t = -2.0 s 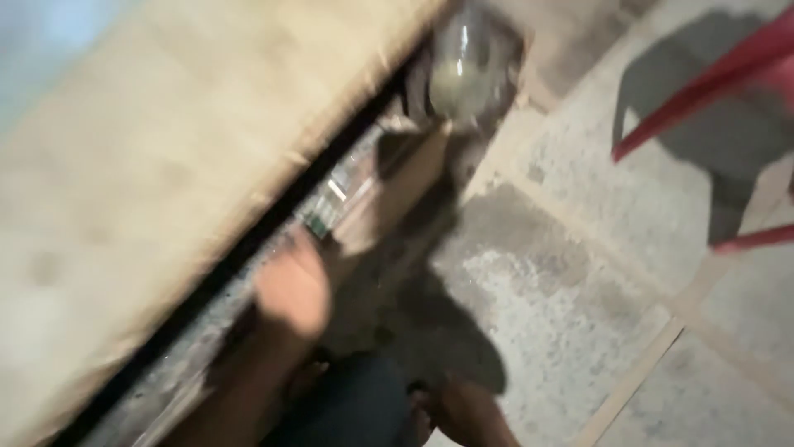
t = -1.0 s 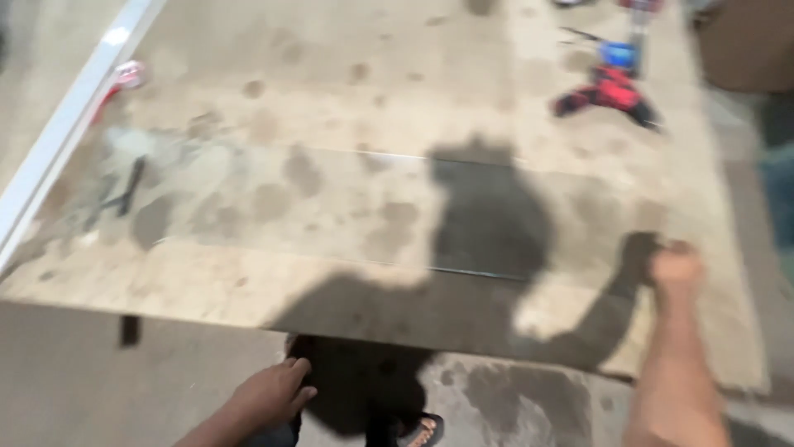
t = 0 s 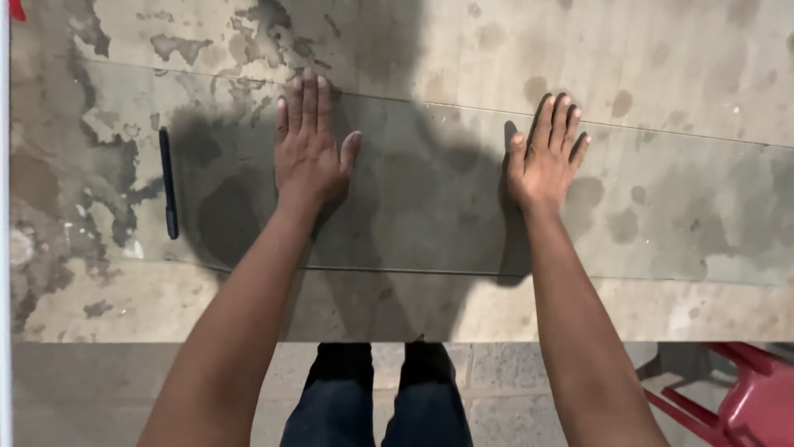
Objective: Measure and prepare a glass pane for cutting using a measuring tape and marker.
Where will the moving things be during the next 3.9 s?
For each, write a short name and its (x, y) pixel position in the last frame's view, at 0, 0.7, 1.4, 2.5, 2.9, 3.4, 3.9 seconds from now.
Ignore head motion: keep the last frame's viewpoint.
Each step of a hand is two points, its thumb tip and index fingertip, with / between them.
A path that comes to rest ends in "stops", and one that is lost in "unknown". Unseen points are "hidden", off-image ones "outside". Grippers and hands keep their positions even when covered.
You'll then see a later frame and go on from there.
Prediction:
long clear glass pane: (453, 190) (456, 210) (483, 212) (480, 213) (636, 227) (646, 244) (646, 244)
short glass offcut: hidden hidden hidden hidden (246, 190) (268, 194) (273, 207)
black marker pen: (167, 183) (167, 183) (167, 183) (167, 183) (167, 183) (167, 183) (145, 209)
left hand: (358, 132)/(318, 80) (348, 162)/(303, 110) (354, 258)/(358, 277) (356, 261)/(374, 269) (354, 263)/(374, 272) (343, 263)/(368, 276) (162, 219)/(126, 214)
right hand: (519, 133)/(554, 98) (503, 153)/(541, 120) (465, 259)/(453, 275) (444, 258)/(422, 264) (451, 261)/(425, 270) (404, 219)/(395, 227) (396, 244)/(381, 246)

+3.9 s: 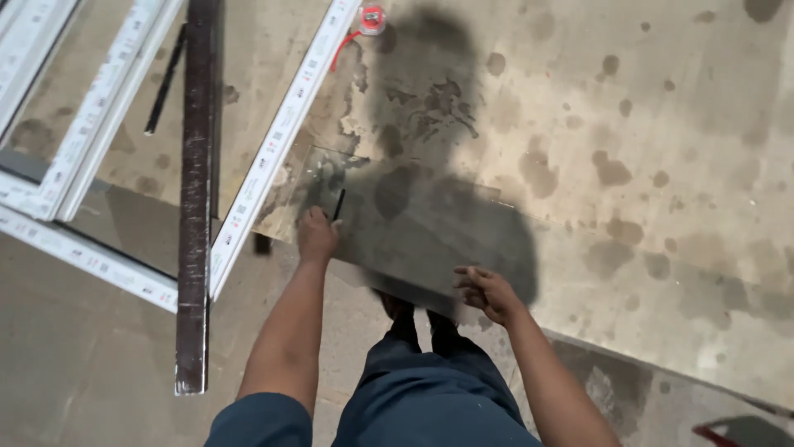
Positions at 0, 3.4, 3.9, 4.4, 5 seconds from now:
short glass offcut: (397, 230) outside outside outside outside
black marker pen: (336, 211) outside outside outside hidden
left hand: (337, 221)/(321, 214) outside unknown
right hand: (471, 266)/(459, 269) outside outside outside outside

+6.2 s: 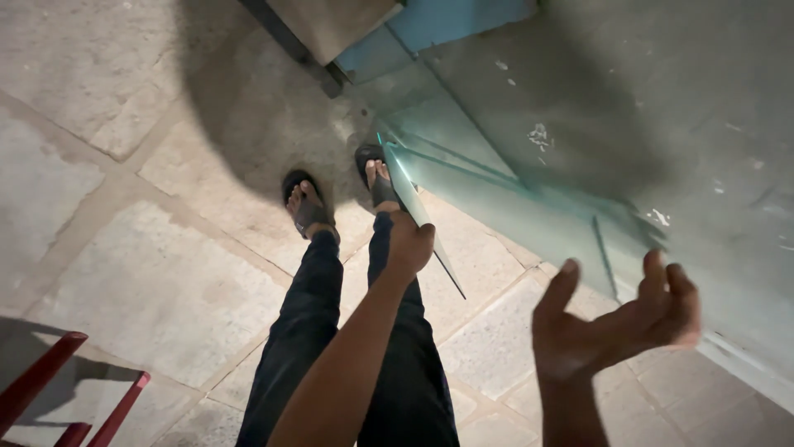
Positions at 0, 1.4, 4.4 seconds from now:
short glass offcut: (416, 211) (403, 236) hidden
black marker pen: hidden (380, 223) outside
left hand: (427, 226)/(410, 218) (411, 244)/(390, 228) outside
right hand: (579, 255)/(639, 247) (467, 309)/(482, 294) unknown

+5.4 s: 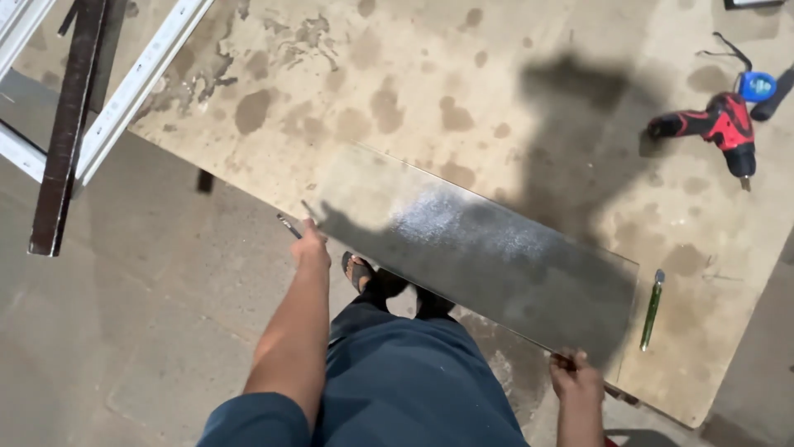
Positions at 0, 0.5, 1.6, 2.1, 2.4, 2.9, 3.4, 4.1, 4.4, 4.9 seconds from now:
long clear glass pane: (478, 261) (405, 240) (455, 164) (432, 146) stops
black marker pen: (292, 227) (227, 298) (335, 303) (267, 164) (209, 63) (215, 64) stops
red tape measure: hidden hidden outside outside outside outside (327, 221) (286, 197) (280, 181) (282, 181)
left hand: (311, 224)/(310, 242) (256, 283)/(269, 288) (340, 301)/(353, 312) (265, 175)/(262, 171) (211, 74)/(202, 72) (213, 70)/(201, 64) (286, 101)/(272, 92) (303, 208)/(303, 200) (292, 190)/(286, 182) (298, 186)/(292, 176)
right hand: (579, 353)/(574, 350) (542, 262)/(538, 261) (495, 236)/(500, 237) (344, 218)/(352, 221) (290, 97)/(304, 97) outside (335, 200)/(332, 205) (439, 261)/(440, 272) (435, 252)/(445, 263) (439, 269)/(459, 289)

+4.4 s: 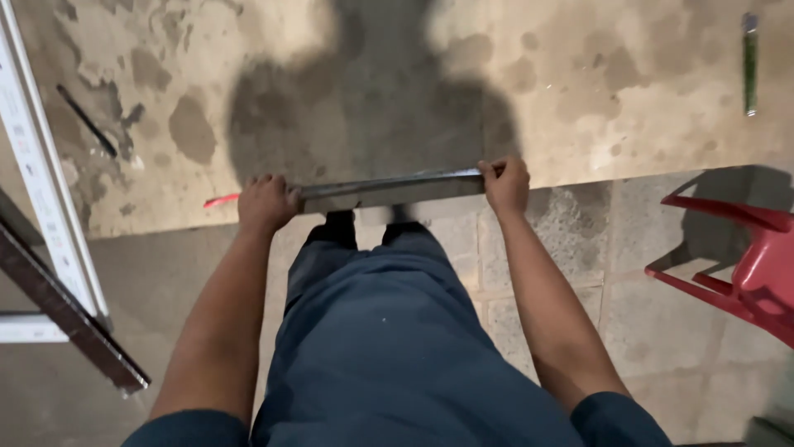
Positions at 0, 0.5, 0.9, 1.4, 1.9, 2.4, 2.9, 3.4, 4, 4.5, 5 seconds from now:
long clear glass pane: (416, 81) (416, 81) (416, 81) (423, 66) (427, 43) (405, 34) stops
black marker pen: (87, 120) (87, 120) (87, 120) (87, 120) (87, 120) (87, 120) (87, 120) (217, 42) (556, 12) (570, 33) (541, 57)
red tape measure: (279, 196) (277, 191) (279, 191) (281, 189) (282, 154) (286, 157) (271, 144) (285, 132) (252, 96) (275, 79) (272, 77)
left hand: (297, 196)/(283, 190) (300, 188)/(285, 182) (301, 190)/(287, 184) (302, 186)/(287, 177) (303, 151)/(289, 145) (311, 151)/(297, 147) (292, 141)/(276, 128) (297, 129)/(285, 117) (276, 94)/(267, 90) (295, 75)/(285, 69) (291, 71)/(284, 65)
right hand: (480, 167)/(495, 171) (488, 177)/(517, 184) (463, 210)/(458, 215) (459, 203)/(454, 204) (470, 162)/(463, 166) (494, 178)/(496, 186) (159, 107)/(174, 96) (222, 64)/(227, 56) (542, 32)/(539, 54) (588, 28)/(578, 46) (523, 59)/(518, 57)

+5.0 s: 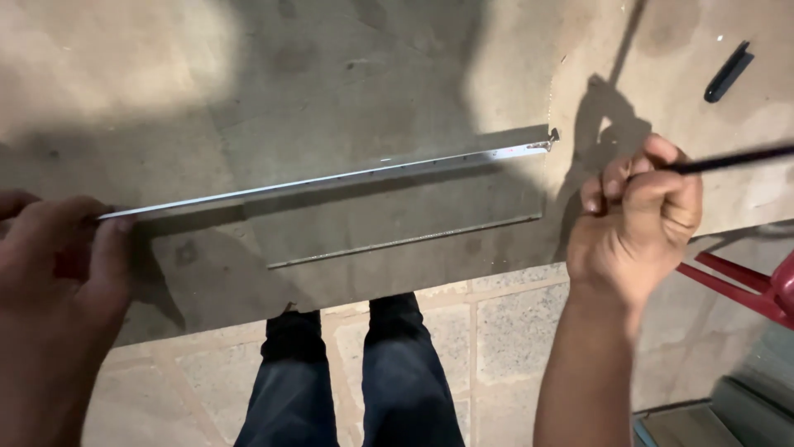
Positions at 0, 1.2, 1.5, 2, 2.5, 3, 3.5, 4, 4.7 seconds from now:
black marker pen: (720, 163) (549, 182) (593, 246) (545, 241) (528, 254) (525, 266) (520, 263) (520, 264) (509, 253)
red tape measure: (72, 252) (128, 206) (140, 207) (138, 213) (142, 205) (152, 212) (151, 207) (151, 201) (96, 189)
left hand: (117, 227)/(92, 220) (170, 207)/(156, 197) (172, 206)/(158, 194) (168, 204)/(159, 187) (168, 194)/(161, 178) (180, 199)/(170, 181) (181, 197)/(169, 182) (180, 192)/(170, 177) (143, 168)/(123, 157)
right hand: (684, 179)/(660, 162) (540, 123)/(568, 112) (564, 133)/(569, 117) (439, 161)/(453, 159) (443, 148)/(454, 151) (442, 148)/(458, 154) (440, 147)/(452, 153) (441, 146)/(454, 153) (406, 160)/(420, 170)

